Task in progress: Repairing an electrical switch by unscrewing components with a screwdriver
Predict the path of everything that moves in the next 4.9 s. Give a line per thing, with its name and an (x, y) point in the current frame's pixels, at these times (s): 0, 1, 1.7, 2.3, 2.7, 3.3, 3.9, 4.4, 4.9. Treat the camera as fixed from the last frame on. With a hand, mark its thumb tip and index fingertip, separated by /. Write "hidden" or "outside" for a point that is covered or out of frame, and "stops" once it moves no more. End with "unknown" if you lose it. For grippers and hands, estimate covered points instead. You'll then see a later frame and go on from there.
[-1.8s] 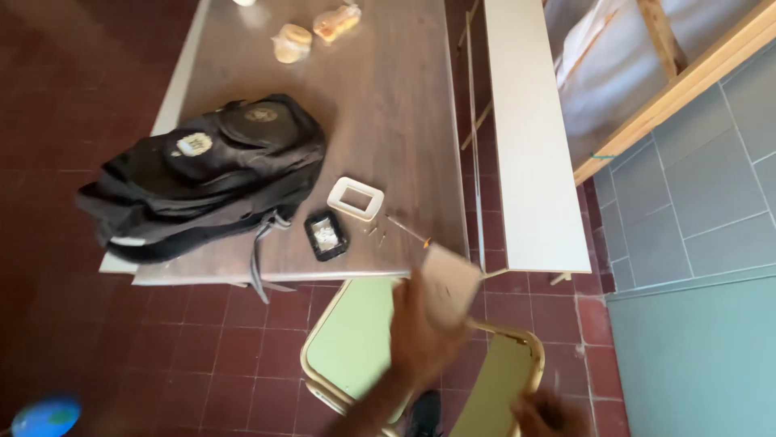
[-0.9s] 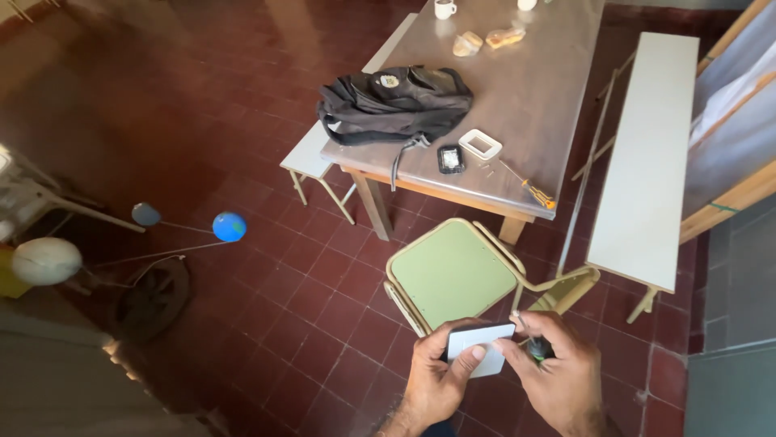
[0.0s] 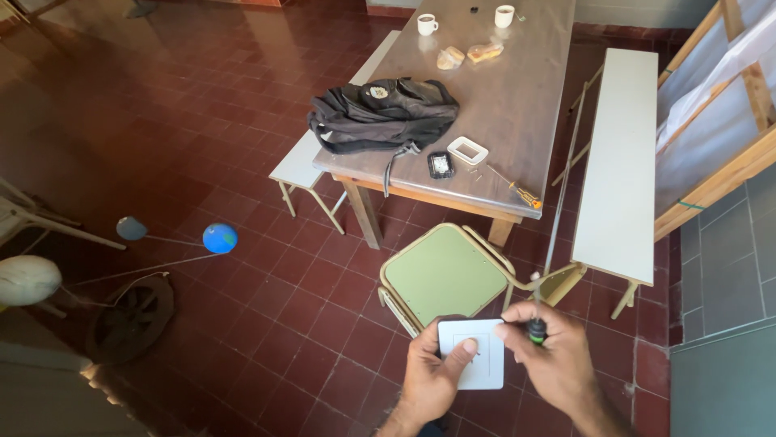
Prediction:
white electrical socket with black back: (472, 353) (474, 350) (474, 362) (473, 362) (458, 295) (516, 277) (551, 332) (571, 364) (574, 369)
green and black screwdriver: (536, 323) (528, 333) (547, 335) (536, 333) (521, 272) hidden hidden hidden (597, 317)
left hand: (474, 343)/(475, 332) (480, 347)/(478, 330) (475, 343)/(476, 342) (473, 348)/(472, 343) (461, 281)/(462, 284) (513, 267)/(511, 269) (547, 326)/(535, 325) (571, 361)/(555, 354) (577, 366)/(561, 355)
right hand: (498, 332)/(502, 325) (485, 339)/(509, 343) (511, 336)/(503, 340) (505, 333)/(499, 346) (513, 275)/(507, 285) (532, 241)/(510, 243) (561, 287)/(557, 297) (600, 357)/(583, 326) (575, 351)/(572, 355)

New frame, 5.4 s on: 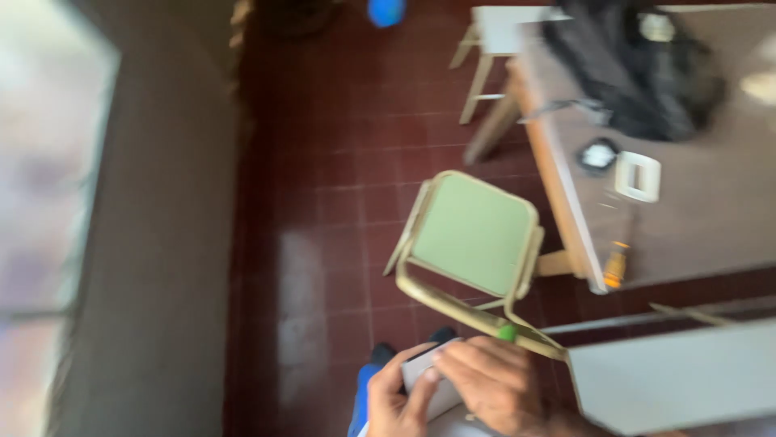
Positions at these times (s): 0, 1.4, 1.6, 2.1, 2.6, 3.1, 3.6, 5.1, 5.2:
white electrical socket with black back: (433, 370) (496, 378) (503, 377) (500, 397) (517, 414) (536, 427) (542, 427) (530, 376) (529, 375)
green and black screwdriver: (497, 354) hidden (561, 368) (548, 396) (567, 418) (593, 429) (602, 428) (567, 393) (569, 393)
left hand: (438, 368)/(436, 347) (490, 347)/(482, 345) (489, 343)/(473, 367) (494, 346)/(472, 380) (527, 367)/(494, 395) (553, 382)/(518, 404) (566, 391)/(515, 402) (502, 387)/(510, 374) (500, 385)/(508, 374)
right hand: (442, 370)/(438, 359) (512, 352)/(514, 369) (502, 350)/(518, 367) (523, 414)/(506, 390) (530, 408)/(536, 400) (546, 423)/(562, 411) (563, 425)/(572, 409) (551, 362)/(537, 354) (552, 361)/(536, 351)

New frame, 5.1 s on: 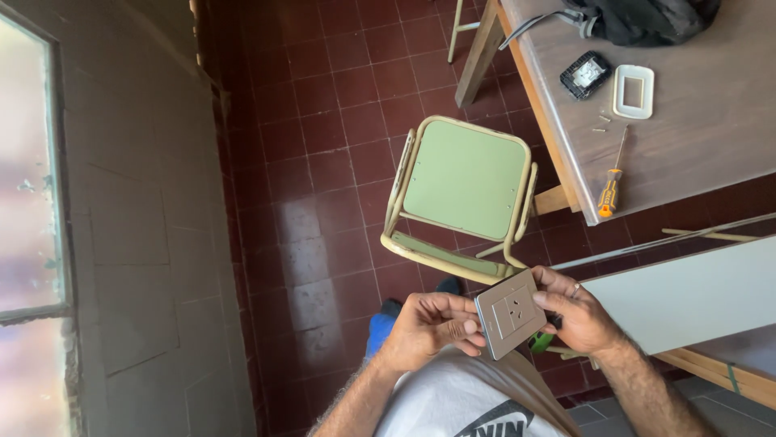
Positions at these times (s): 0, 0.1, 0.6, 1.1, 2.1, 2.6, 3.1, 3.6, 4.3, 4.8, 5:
white electrical socket with black back: (510, 313) (509, 313) (504, 314) (540, 259) (587, 224) (577, 265) (584, 254) (573, 256) (564, 256) (574, 262) (579, 264)
green and black screwdriver: (552, 325) (553, 325) (551, 333) hidden hidden hidden hidden hidden (663, 237) (662, 242) (659, 243)
left hand: (477, 328)/(487, 314) (474, 326)/(484, 314) (448, 330)/(487, 269) (547, 291)/(517, 220) (593, 219)/(574, 195) (565, 213)/(560, 233) (561, 231)/(544, 223) (600, 269)/(546, 228) (587, 266)/(537, 239) (593, 273)/(551, 245) (600, 280)/(555, 241)
right hand: (535, 297)/(520, 291) (535, 296)/(519, 288) (535, 293)/(527, 298) (549, 236)/(559, 250) (602, 189)/(585, 191) (584, 219)/(583, 219) (611, 226)/(595, 227) (613, 237)/(600, 234) (603, 233)/(587, 234) (609, 244)/(607, 260) (606, 255)/(628, 261)

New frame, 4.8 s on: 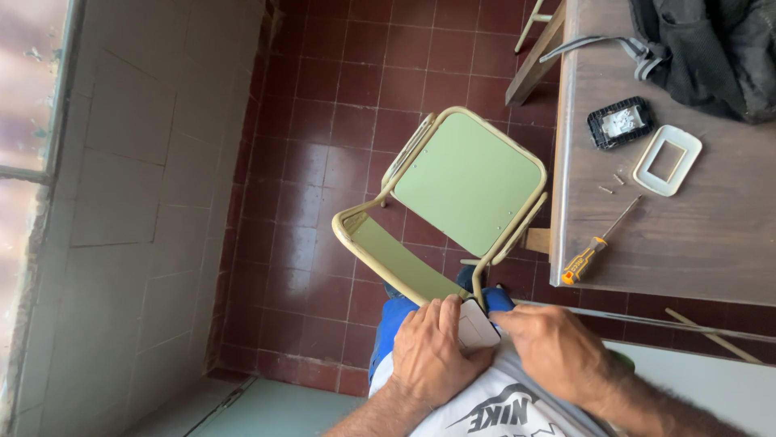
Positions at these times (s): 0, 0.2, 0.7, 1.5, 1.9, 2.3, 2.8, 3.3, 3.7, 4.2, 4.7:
white electrical socket with black back: (473, 328) (477, 332) (469, 331) (481, 352) (478, 348) (480, 342) (482, 326) (468, 313) (458, 317) (460, 327) (462, 329)
green and black screwdriver: (567, 347) (563, 348) (556, 340) (543, 325) (540, 321) (533, 314) (549, 343) (541, 338) (533, 333) (522, 313) (526, 313)
left hand: (487, 347)/(458, 302) (491, 356)/(466, 299) (499, 371)/(467, 296) (489, 410)/(502, 323) (490, 408)/(502, 323) (495, 398)/(500, 320) (522, 359)/(473, 286) (480, 363)/(485, 262) (405, 284)/(493, 269) (421, 308)/(492, 278) (433, 317)/(493, 277)
right hand: (518, 325)/(506, 340) (509, 335)/(524, 351) (496, 324)/(485, 310) (499, 357)/(504, 345) (494, 349)/(498, 339) (489, 357)/(515, 357) (503, 324)/(506, 329) (485, 336)/(476, 315) (518, 299)/(503, 316) (483, 300)/(476, 293) (484, 303)/(482, 298)

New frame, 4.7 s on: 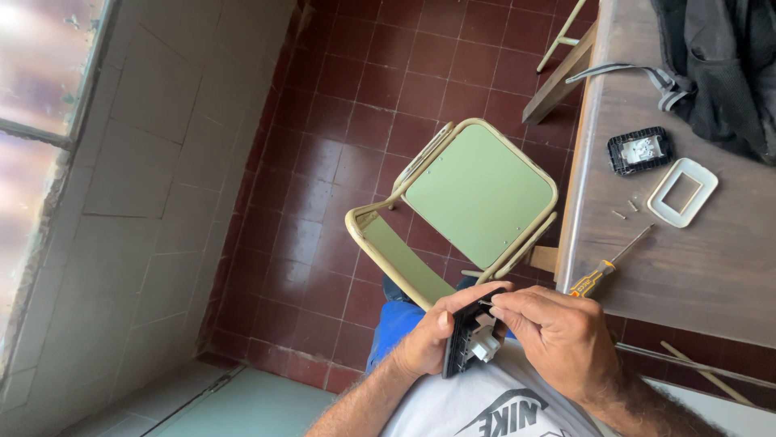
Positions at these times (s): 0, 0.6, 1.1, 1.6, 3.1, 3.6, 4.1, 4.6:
white electrical socket with black back: (473, 331) (482, 338) (493, 336) (492, 332) (487, 331) (493, 332) (466, 327) (464, 327)
green and black screwdriver: (540, 322) (587, 326) (592, 335) (595, 333) (590, 328) (594, 334) (559, 348) (530, 363)
left hand: (447, 316)/(507, 285) (470, 335)/(514, 294) (492, 354)/(518, 303) (508, 366)/(510, 299) (498, 358)/(516, 301) (514, 370)/(512, 298) (493, 373)/(482, 286) (436, 321)/(486, 285)
right hand: (498, 308)/(496, 302) (526, 307)/(516, 326) (540, 322)/(518, 332) (537, 325)/(530, 345) (533, 325)/(505, 321) (526, 331)/(524, 333) (551, 303)/(535, 320) (529, 377)/(503, 324)

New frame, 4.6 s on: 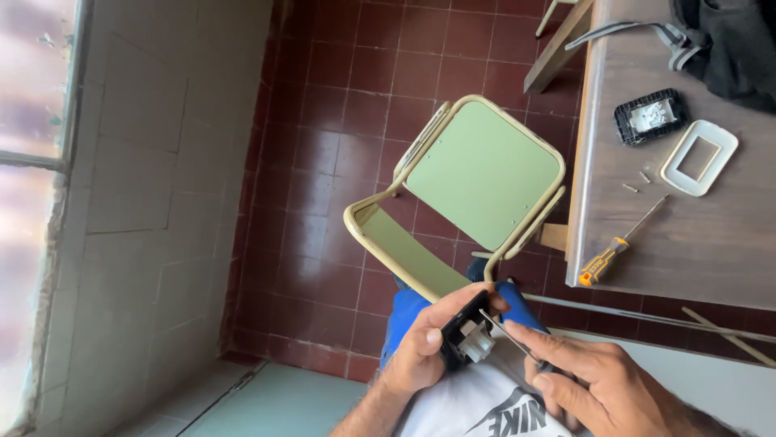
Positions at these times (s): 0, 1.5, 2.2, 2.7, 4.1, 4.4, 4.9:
white electrical socket with black back: (468, 333) (476, 341) (473, 344) (467, 344) (441, 393) (439, 382) (434, 376)
green and black screwdriver: (541, 362) (541, 394) (541, 398) (540, 386) (532, 357) (529, 348) (513, 342)
left hand: (438, 331)/(490, 285) (478, 354)/(503, 319) (472, 358)/(500, 320) (462, 341)/(490, 303) (437, 424)/(440, 393) (427, 399)/(441, 383) (420, 392)/(437, 380)
right hand: (541, 376)/(510, 322) (545, 412)/(509, 367) (535, 407)/(497, 367) (529, 396)/(492, 356) (531, 359)/(470, 366) (472, 396)/(460, 356) (460, 393)/(444, 347)

